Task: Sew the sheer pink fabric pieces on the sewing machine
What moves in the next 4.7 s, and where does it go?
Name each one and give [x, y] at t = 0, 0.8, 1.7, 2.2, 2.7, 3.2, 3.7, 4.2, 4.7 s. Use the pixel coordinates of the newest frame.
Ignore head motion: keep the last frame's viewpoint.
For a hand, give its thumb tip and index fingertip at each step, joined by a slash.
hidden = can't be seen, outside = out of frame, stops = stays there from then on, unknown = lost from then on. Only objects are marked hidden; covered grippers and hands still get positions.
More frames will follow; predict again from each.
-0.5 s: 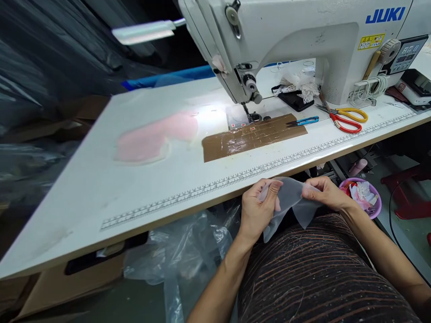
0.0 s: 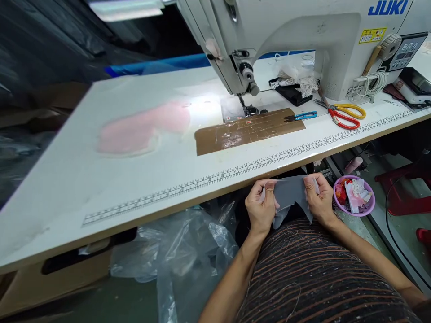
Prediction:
sheer pale pink fabric piece: [291, 195] [289, 201] [290, 197] [292, 194] [289, 190] [233, 129] [233, 123] [231, 119] [236, 125]
left hand: [273, 179]/[276, 183] [288, 183]/[287, 197] [303, 204]/[296, 208] [302, 208]/[299, 203] [271, 183]/[272, 188] [227, 127]/[219, 124] [205, 96]/[205, 108] [187, 91]/[184, 105] [195, 91]/[195, 109]
right hand: [306, 177]/[306, 184] [288, 192]/[289, 191] [291, 184]/[294, 188] [297, 175]/[292, 181] [312, 164]/[293, 166] [258, 119]/[260, 132] [245, 109]/[249, 115] [246, 111]/[250, 112] [255, 116]/[255, 115]

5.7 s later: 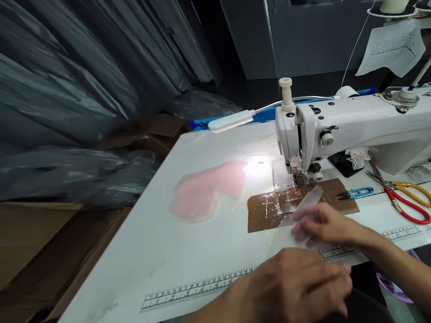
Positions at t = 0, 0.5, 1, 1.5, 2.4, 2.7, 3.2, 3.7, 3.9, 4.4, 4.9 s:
sheer pale pink fabric piece: [296, 229] [309, 299] [293, 207] [294, 207] [308, 203] [300, 208] [284, 203] [285, 205] stops
right hand: [298, 231]/[296, 235] [331, 269]/[317, 284] [314, 200]/[313, 198] [310, 192]/[311, 191] [326, 197]/[323, 192] [301, 203]/[302, 199] [309, 201]/[297, 197] [304, 199]/[291, 194] [303, 197]/[292, 189] [307, 199]/[295, 196] [310, 204]/[295, 204]

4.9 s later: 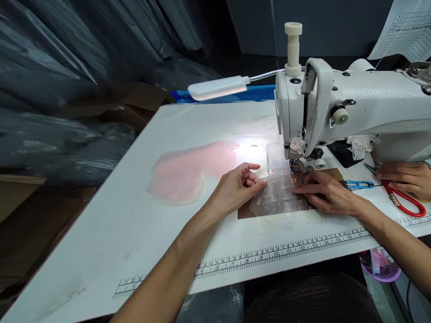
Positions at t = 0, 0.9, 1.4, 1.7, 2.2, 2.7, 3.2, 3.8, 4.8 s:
sheer pale pink fabric piece: [276, 194] [287, 191] [284, 189] [284, 188] [285, 189] [285, 187] [286, 188] [285, 185] [285, 178]
left hand: [268, 182]/[262, 170] [291, 190]/[290, 181] [288, 183]/[290, 166] [287, 185]/[290, 168] [286, 185]/[292, 169] [287, 186]/[291, 169] [287, 186]/[291, 177] [288, 185]/[289, 175] [285, 172]/[285, 162]
right hand: [306, 193]/[290, 192] [306, 197]/[291, 197] [301, 190]/[289, 184] [301, 190]/[289, 183] [303, 191]/[289, 185] [302, 191]/[288, 184] [303, 190]/[289, 184] [302, 190]/[289, 182] [312, 179]/[300, 176]

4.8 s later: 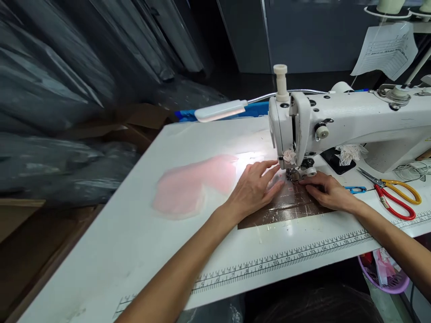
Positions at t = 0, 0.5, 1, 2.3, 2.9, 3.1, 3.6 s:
sheer pale pink fabric piece: [281, 187] [289, 189] [287, 191] [282, 180] [279, 171] [277, 167] [276, 165]
left hand: [281, 180]/[281, 171] [286, 200]/[290, 198] [285, 201]/[290, 202] [280, 201]/[289, 193] [280, 196]/[289, 185] [280, 193]/[287, 183] [280, 191]/[286, 182]
right hand: [307, 186]/[296, 183] [307, 182]/[298, 185] [302, 191]/[290, 190] [299, 194]/[289, 187] [302, 190]/[291, 185] [305, 184]/[303, 193] [306, 171]/[311, 182]

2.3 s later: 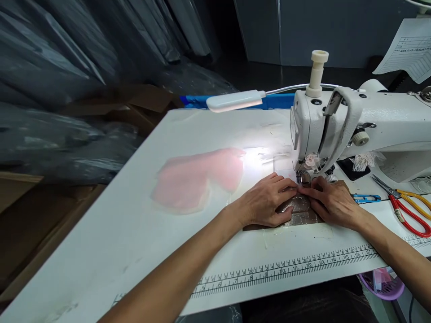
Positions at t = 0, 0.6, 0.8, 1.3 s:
sheer pale pink fabric piece: [293, 182] [290, 173] [289, 168] [287, 166]
left hand: [290, 205]/[299, 197] [290, 199]/[300, 188] [290, 196]/[297, 186] [290, 194]/[296, 184]
right hand: [310, 198]/[299, 190] [314, 195]/[301, 188] [318, 189]/[314, 198] [320, 176]/[323, 187]

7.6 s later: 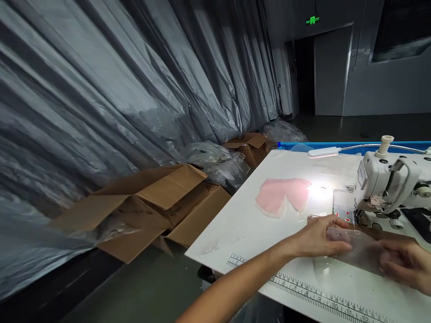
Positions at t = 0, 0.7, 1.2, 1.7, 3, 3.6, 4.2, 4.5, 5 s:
sheer pale pink fabric piece: [357, 251] [355, 238] [354, 237] [356, 236] [362, 241] [347, 237] [347, 235] stops
left hand: [351, 249]/[348, 231] [342, 209]/[332, 206] [336, 207]/[325, 204] [335, 202]/[325, 206] [342, 220]/[341, 220] [335, 240]/[337, 227] [344, 234]/[336, 222] stops

